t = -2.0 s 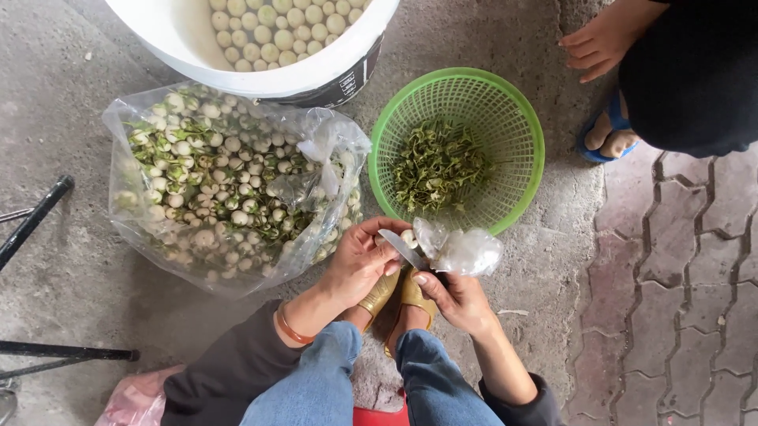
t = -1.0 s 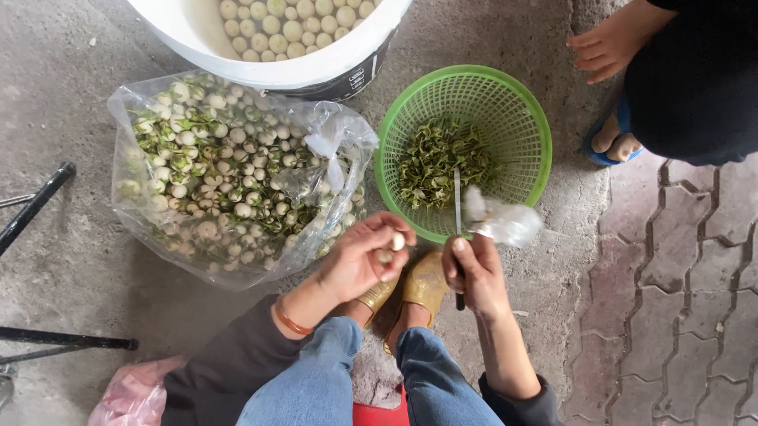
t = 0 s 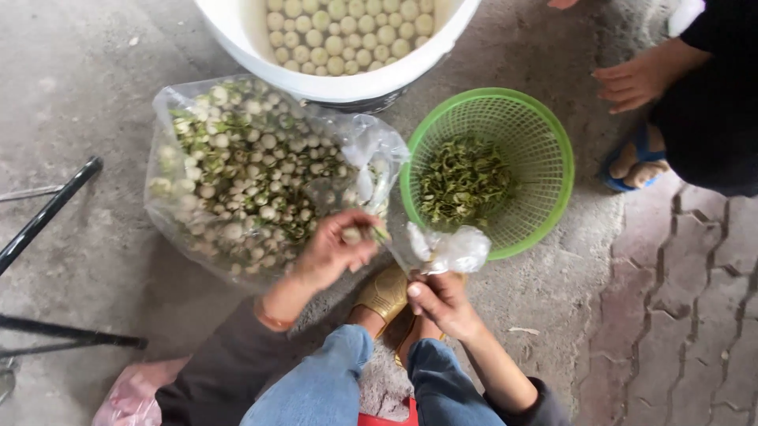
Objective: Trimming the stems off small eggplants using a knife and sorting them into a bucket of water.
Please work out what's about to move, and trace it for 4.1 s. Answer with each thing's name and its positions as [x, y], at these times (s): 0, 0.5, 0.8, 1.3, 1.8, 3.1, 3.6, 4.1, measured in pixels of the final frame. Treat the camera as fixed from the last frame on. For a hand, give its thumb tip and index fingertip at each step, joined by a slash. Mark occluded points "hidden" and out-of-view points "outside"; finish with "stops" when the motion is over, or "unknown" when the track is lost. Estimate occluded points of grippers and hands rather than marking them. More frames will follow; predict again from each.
small knife with black handle: [412, 277] [454, 283] [471, 282] [513, 254] [478, 249] [454, 282] [453, 277] [504, 236]
handful of small white eggplants: [361, 234] [417, 270] [434, 264] outside hidden hidden hidden hidden
handful of small white eggplants: hidden hidden hidden hidden [295, 209] [438, 266] [436, 253] hidden
left hand: [372, 243]/[372, 220] [437, 281]/[439, 267] [441, 267]/[450, 254] [291, 77]/[228, 17] [295, 213]/[301, 202] [449, 282]/[444, 254] [433, 255]/[441, 237] [307, 180]/[305, 170]
right hand: [409, 283]/[412, 306] [449, 284]/[444, 285] [468, 281]/[459, 311] [513, 254]/[499, 286] [477, 252]/[470, 253] [453, 287]/[448, 312] [454, 274]/[453, 300] [504, 237]/[500, 252]

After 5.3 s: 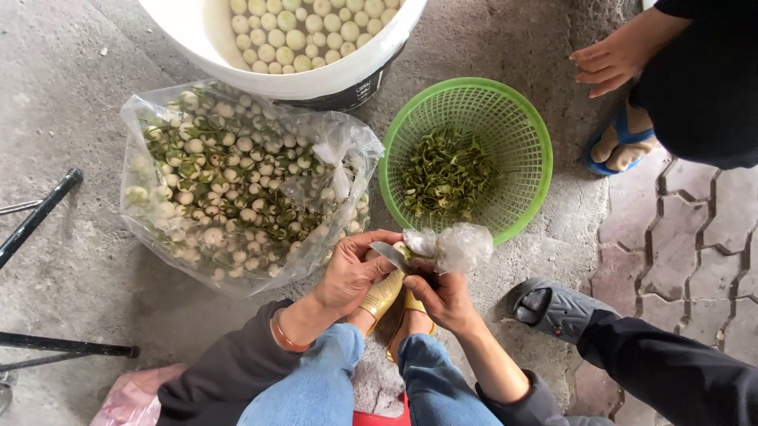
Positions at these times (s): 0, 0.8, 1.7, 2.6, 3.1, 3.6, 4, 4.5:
small knife with black handle: [412, 271] [456, 240] [416, 261] [428, 274] [440, 248] [471, 239] [461, 243] [466, 253]
handful of small white eggplants: hidden hidden [291, 193] [397, 263] [392, 256] hidden hidden hidden
left hand: [407, 262]/[404, 239] [376, 234]/[390, 224] [303, 192]/[298, 186] [414, 268]/[407, 259] [401, 252]/[404, 237] [268, 174]/[267, 167] [272, 174]/[270, 175] [264, 193]/[265, 183]
right hand: [404, 277]/[405, 267] [463, 237]/[449, 252] [411, 250]/[415, 277] [433, 272]/[415, 262] [448, 244]/[434, 254] [481, 226]/[468, 244] [462, 245]/[460, 263] [469, 250]/[456, 247]

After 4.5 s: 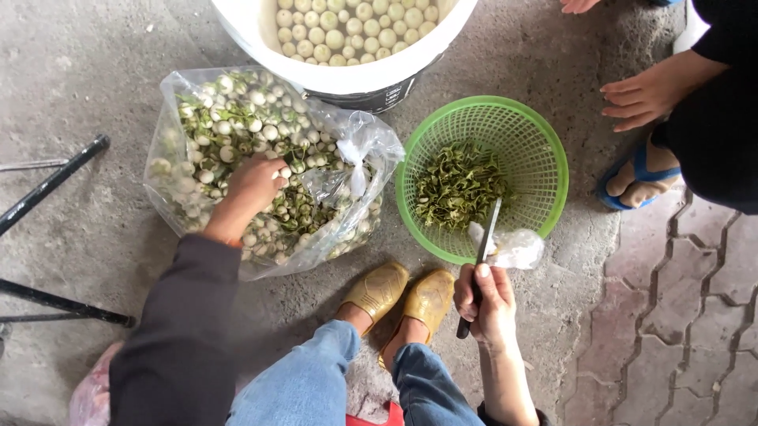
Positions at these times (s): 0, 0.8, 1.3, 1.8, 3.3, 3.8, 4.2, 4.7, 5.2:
small knife with black handle: [480, 265] [403, 283] [425, 278] [457, 271] [430, 278] [449, 280] [484, 255] [458, 250] [399, 278]
handful of small white eggplants: [282, 174] [376, 249] [395, 258] [400, 263] [426, 251] [433, 259] [396, 231] hidden hidden
left hand: [285, 184]/[287, 174] [387, 273]/[391, 245] [411, 281]/[417, 258] [409, 278]/[426, 259] [426, 261]/[426, 241] [438, 266]/[439, 249] [400, 229]/[402, 212] [311, 163]/[297, 160] [394, 263]/[400, 243]
right hand: [483, 263]/[470, 258] [400, 288]/[401, 289] [428, 281]/[424, 270] [457, 275]/[446, 286] [430, 282]/[423, 295] [450, 275]/[448, 277] [489, 248]/[473, 270] [464, 234]/[448, 262] [393, 280]/[394, 297]

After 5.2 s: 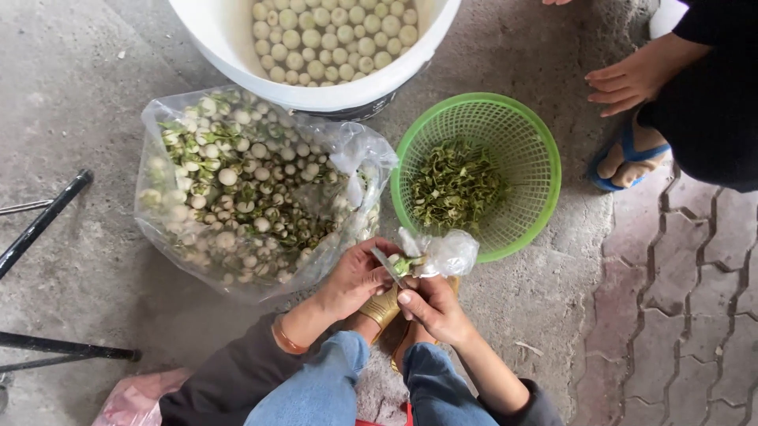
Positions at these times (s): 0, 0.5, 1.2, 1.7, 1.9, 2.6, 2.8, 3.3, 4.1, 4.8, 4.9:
small knife with black handle: [403, 286] [434, 285] [433, 290] [480, 251] [466, 255] [427, 284] [432, 286] [429, 286] [459, 273] [439, 280] [430, 283]
handful of small white eggplants: [396, 265] [415, 274] [406, 266] hidden hidden hidden hidden hidden hidden hidden hidden
handful of small white eggplants: hidden hidden hidden hidden hidden [386, 241] [400, 250] [411, 268] [417, 265] [418, 253] [416, 257]
left hand: [396, 273]/[399, 251] [427, 285]/[426, 268] [423, 281]/[416, 255] [307, 157]/[303, 160] [321, 175]/[311, 169] [395, 258]/[394, 236] [409, 265]/[416, 245] [422, 284]/[424, 265] [435, 281]/[436, 259] [419, 252]/[425, 244] [415, 253]/[422, 248]
right hand: [396, 289]/[399, 306] [428, 288]/[422, 289] [431, 284]/[422, 289] [480, 249]/[467, 284] [465, 253]/[458, 285] [430, 294]/[431, 319] [433, 296]/[428, 308] [426, 298]/[422, 280] [454, 268]/[450, 286] [439, 280]/[432, 302] [430, 285]/[430, 314]

